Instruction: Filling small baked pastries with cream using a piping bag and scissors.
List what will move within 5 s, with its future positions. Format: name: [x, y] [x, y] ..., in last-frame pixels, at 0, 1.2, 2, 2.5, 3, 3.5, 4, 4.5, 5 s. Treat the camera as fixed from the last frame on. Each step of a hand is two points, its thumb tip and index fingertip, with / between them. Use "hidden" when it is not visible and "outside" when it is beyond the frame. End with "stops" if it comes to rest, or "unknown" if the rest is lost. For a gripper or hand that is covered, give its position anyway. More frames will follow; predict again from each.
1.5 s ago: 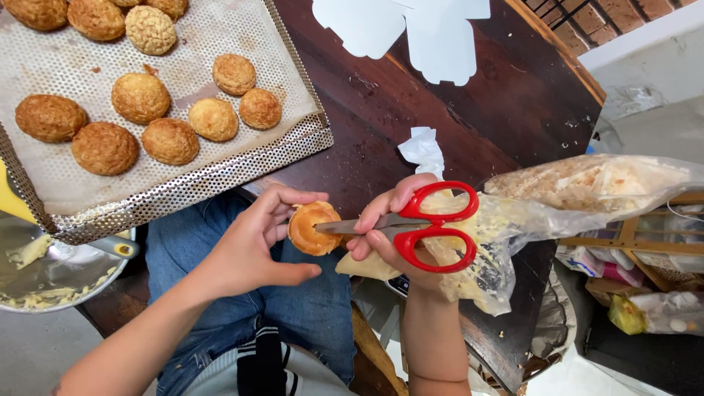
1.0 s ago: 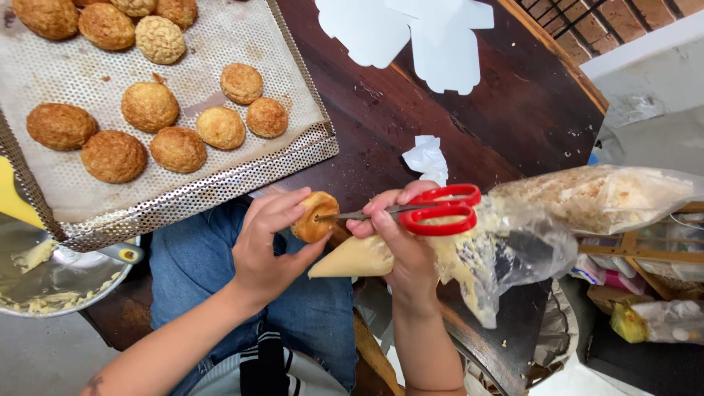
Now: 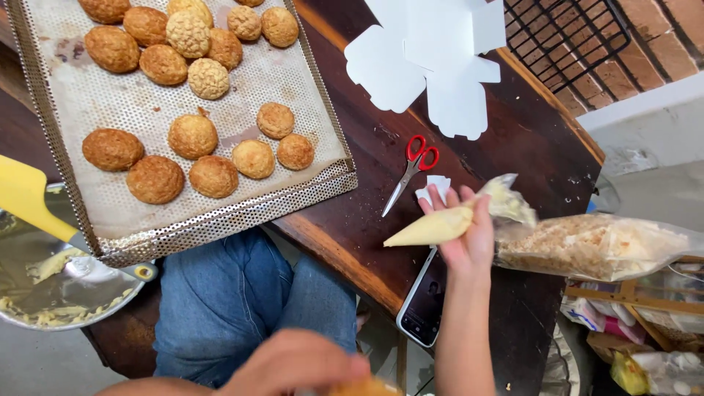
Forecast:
small golden pastry puff: [363, 388] [350, 271] [348, 268] [346, 267] [345, 267] [303, 210] [307, 172] [310, 135] [310, 135]
red-handled scissors: [409, 173] [409, 173] [409, 173] [409, 173] [409, 173] [409, 173] [409, 173] [421, 167] [410, 190]
clear piping bag of cream: [464, 216] [499, 277] [485, 273] [481, 271] [494, 271] [530, 301] [519, 322] [505, 329] [469, 256]
left hand: [337, 390]/[351, 356] [356, 298]/[345, 249] [353, 297]/[342, 246] [352, 296]/[341, 245] [350, 291]/[340, 242] [312, 230]/[292, 184] [308, 123]/[316, 93] [399, 182]/[392, 171] [408, 221]/[400, 205]
right hand: [487, 197]/[462, 187] [533, 300]/[470, 292] [509, 286]/[461, 284] [501, 283]/[455, 282] [541, 275]/[477, 275] [625, 307]/[559, 313] [584, 332]/[525, 328] [554, 337]/[501, 329] [482, 227]/[466, 230]

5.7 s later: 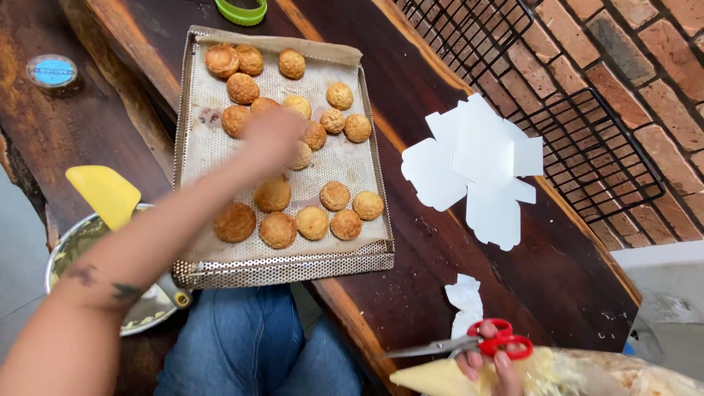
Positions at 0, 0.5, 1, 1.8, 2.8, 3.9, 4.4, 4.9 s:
small golden pastry puff: [332, 121] [347, 131] [363, 159] [351, 294] [342, 279] [333, 305] [308, 286] [321, 297]
red-handled scissors: [464, 344] [471, 370] [469, 363] [458, 333] [490, 289] [437, 277] stops
clear piping bag of cream: [500, 377] outside outside outside [541, 345] [532, 341] [401, 334] [437, 348]
left hand: [292, 154]/[297, 141] [345, 141]/[349, 116] [349, 145]/[361, 145] [338, 275]/[366, 278] [321, 304]/[326, 261] [313, 317]/[333, 286] [291, 296]/[306, 265] [305, 314]/[319, 277]
right hand: [502, 350]/[501, 333] outside/[493, 384] unknown

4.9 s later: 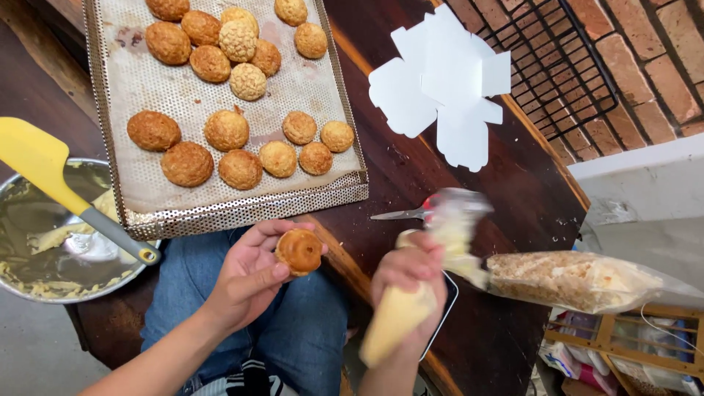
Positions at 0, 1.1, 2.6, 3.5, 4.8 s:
small golden pastry puff: [298, 251] [327, 272] [323, 261] [325, 266] [164, 188]
clear piping bag of cream: [418, 280] [471, 273] [455, 243] [456, 247] [401, 282]
left hand: [283, 269]/[292, 230] [312, 288]/[323, 249] [310, 276]/[317, 242] [312, 283]/[319, 246] [197, 213]/[165, 149]
right hand: [448, 247]/[435, 247] [519, 275]/[458, 278] [491, 250]/[451, 218] [488, 248]/[438, 244] [356, 270]/[362, 244]

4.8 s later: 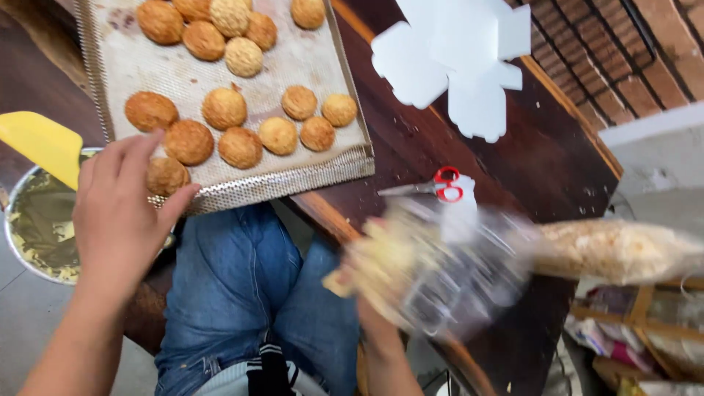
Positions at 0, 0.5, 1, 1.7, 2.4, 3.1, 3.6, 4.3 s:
small golden pastry puff: [167, 176] [180, 192] stops
clear piping bag of cream: [412, 270] [261, 267] [140, 368] [124, 325] [74, 333] outside outside outside
left hand: [204, 202]/[168, 138] [251, 288]/[258, 260] [132, 314]/[116, 292] [82, 343]/[78, 328] [41, 378]/[37, 371] outside outside outside
right hand: [366, 257]/[372, 231] [267, 294]/[272, 276] [314, 360]/[240, 279] [140, 274]/[120, 285] [63, 270]/[64, 284] [88, 232]/[80, 238] outside [74, 268]/[80, 279]

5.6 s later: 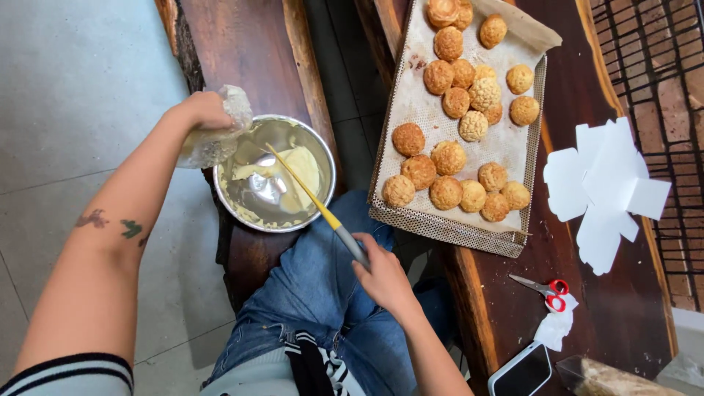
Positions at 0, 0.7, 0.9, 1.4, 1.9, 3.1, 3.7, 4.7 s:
clear piping bag of cream: [220, 126] [225, 142] [224, 145] [226, 143] [219, 146] [201, 194] [206, 196] [213, 213]
yellow spatula with grey handle: [322, 209] [332, 201] [329, 202] [306, 212] [287, 210] [264, 191] [293, 169] [273, 191]
steel mixing bowl with cream: [275, 174] [262, 162] [262, 162] [265, 155] [270, 154] [248, 154] [248, 156] [254, 158]
left hand: [233, 126]/[217, 114] [241, 133]/[237, 121] [237, 133]/[231, 124] [233, 127]/[227, 125] [225, 133]/[220, 127] [198, 178]/[193, 175] [201, 180]/[197, 178] [208, 200]/[205, 195]
right hand: [354, 262]/[354, 234] [361, 244]/[358, 217] [356, 233]/[352, 210] [336, 246]/[325, 227] [313, 248]/[300, 232] [291, 237]/[280, 223] [315, 224]/[316, 194] [295, 241]/[291, 219]

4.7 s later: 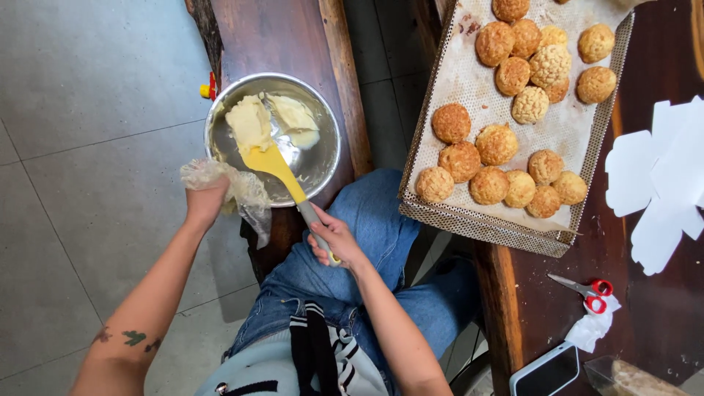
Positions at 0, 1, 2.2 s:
yellow spatula with grey handle: [290, 184] [322, 181] [302, 190]
left hand: [226, 176]/[224, 170] [240, 197]/[221, 179] [244, 196]/[237, 175]
right hand: [312, 226]/[309, 202] [346, 230]/[348, 197] [324, 227]/[319, 200]

